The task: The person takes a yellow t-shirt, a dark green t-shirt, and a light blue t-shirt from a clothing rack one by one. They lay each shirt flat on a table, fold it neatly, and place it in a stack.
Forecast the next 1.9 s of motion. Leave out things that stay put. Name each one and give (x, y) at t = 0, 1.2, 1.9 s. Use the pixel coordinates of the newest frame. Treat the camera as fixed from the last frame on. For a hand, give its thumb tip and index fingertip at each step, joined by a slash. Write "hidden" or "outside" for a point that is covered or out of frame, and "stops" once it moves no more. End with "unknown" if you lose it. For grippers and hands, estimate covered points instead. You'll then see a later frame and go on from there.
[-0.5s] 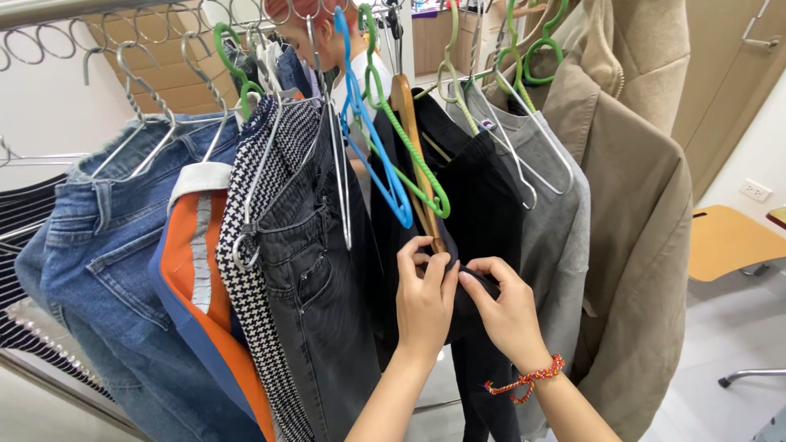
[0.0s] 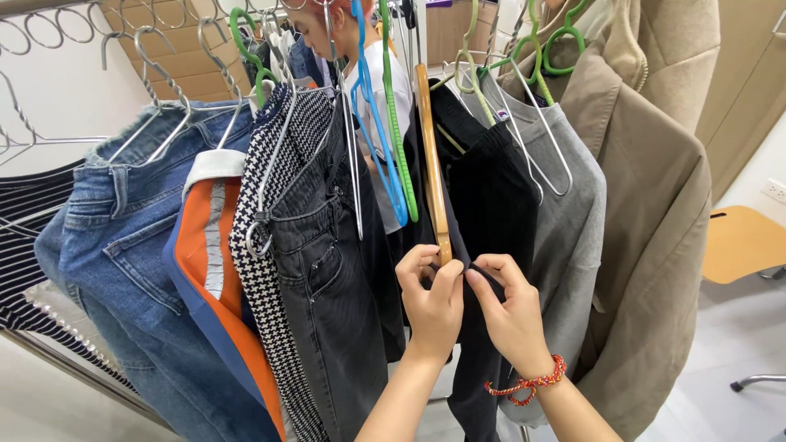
black garment: (476, 325) (475, 306) outside
wooden hanger: (431, 160) (433, 143) (524, 195)
left hand: (450, 266)/(460, 266) (447, 217)/(413, 202) (604, 385)/(566, 346)
right hand: (471, 276)/(473, 268) (469, 203)/(465, 196) (607, 336)/(587, 335)

